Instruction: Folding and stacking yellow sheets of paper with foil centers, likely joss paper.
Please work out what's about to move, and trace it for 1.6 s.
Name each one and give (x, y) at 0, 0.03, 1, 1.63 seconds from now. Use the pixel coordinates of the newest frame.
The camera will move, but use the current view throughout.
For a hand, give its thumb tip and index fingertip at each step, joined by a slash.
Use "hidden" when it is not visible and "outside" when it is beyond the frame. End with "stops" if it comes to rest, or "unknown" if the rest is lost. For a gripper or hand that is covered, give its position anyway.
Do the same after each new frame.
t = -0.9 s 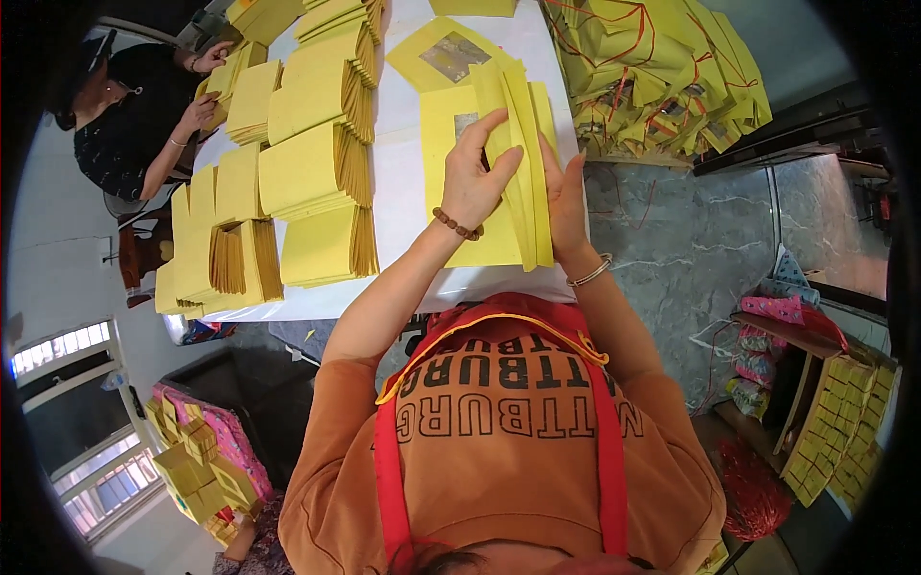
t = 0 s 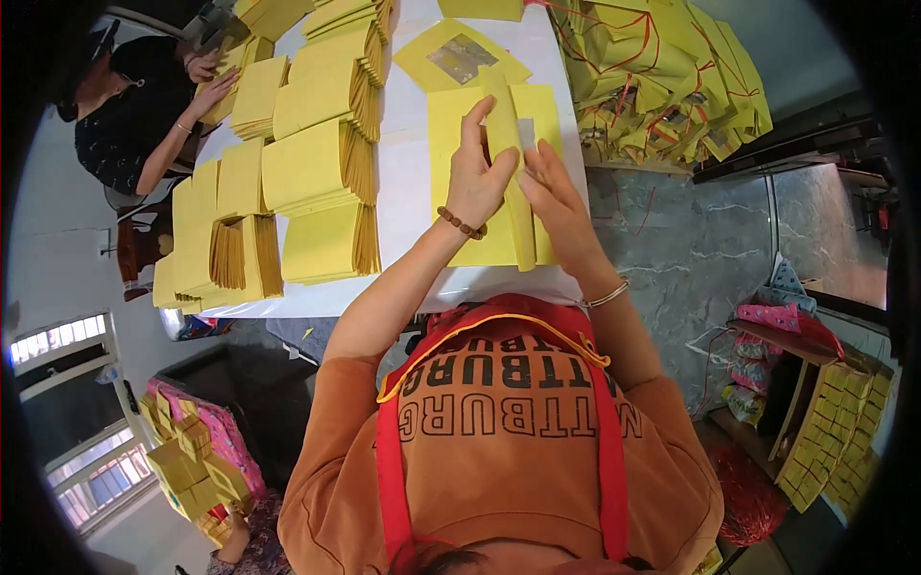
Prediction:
bunch of yellow joss paper sheets: (508, 155) (508, 156) (508, 165) (492, 179)
left hand: (510, 150)/(484, 100) (511, 149)/(484, 101) (447, 187)/(461, 166) (448, 217)/(446, 197)
right hand: (530, 175)/(537, 142) (528, 176)/(535, 146) (598, 153)/(580, 131) (542, 203)/(547, 175)

